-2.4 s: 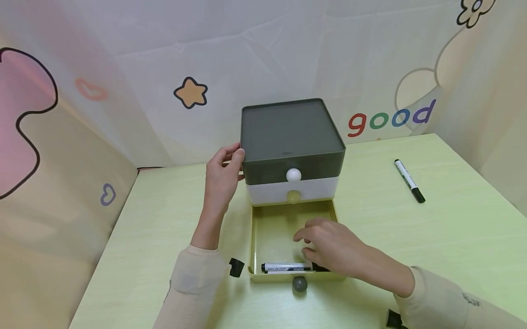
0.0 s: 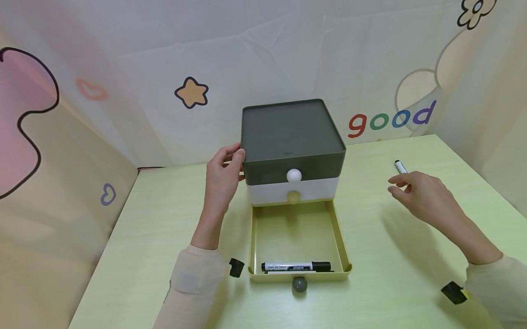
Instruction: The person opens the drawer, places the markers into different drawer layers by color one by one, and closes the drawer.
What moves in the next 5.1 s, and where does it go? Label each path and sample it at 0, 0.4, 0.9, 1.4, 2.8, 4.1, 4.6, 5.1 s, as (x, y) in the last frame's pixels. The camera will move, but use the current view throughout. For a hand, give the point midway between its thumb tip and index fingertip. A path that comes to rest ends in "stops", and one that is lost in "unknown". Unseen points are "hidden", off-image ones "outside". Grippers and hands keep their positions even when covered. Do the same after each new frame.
white marker with black cap: (403, 171) (403, 171) (403, 171) (403, 171) (407, 180) (388, 160) (380, 157) (370, 157)
right hand: (383, 186) (395, 179) (405, 175) (407, 175) (406, 183) (385, 170) (378, 171) (373, 174)

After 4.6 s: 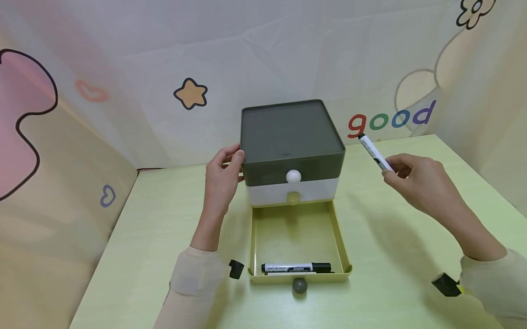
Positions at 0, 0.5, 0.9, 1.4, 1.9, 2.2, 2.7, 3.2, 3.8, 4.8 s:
white marker with black cap: (380, 159) (371, 159) (361, 165) (336, 184) (319, 200) (308, 213) (299, 230) (295, 237) (294, 244) (298, 258)
right hand: (378, 171) (373, 175) (364, 181) (342, 196) (325, 208) (318, 218) (309, 229) (305, 236) (304, 241) (307, 244)

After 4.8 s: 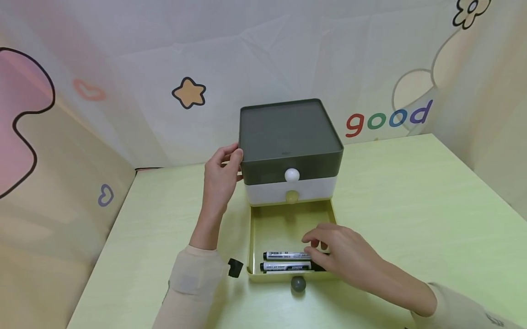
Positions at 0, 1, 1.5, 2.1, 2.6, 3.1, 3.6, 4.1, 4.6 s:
white marker with black cap: (296, 256) (296, 256) (296, 256) (296, 256) (296, 255) (296, 246) (295, 237) (293, 226) (293, 216)
yellow drawer with dark knob: (296, 243) (296, 243) (296, 243) (296, 243) (296, 243) (297, 236) (295, 231) (293, 225) (292, 220)
right hand: (306, 242) (312, 271) (302, 284) (296, 279) (293, 277) (293, 265) (293, 256) (293, 244) (291, 232)

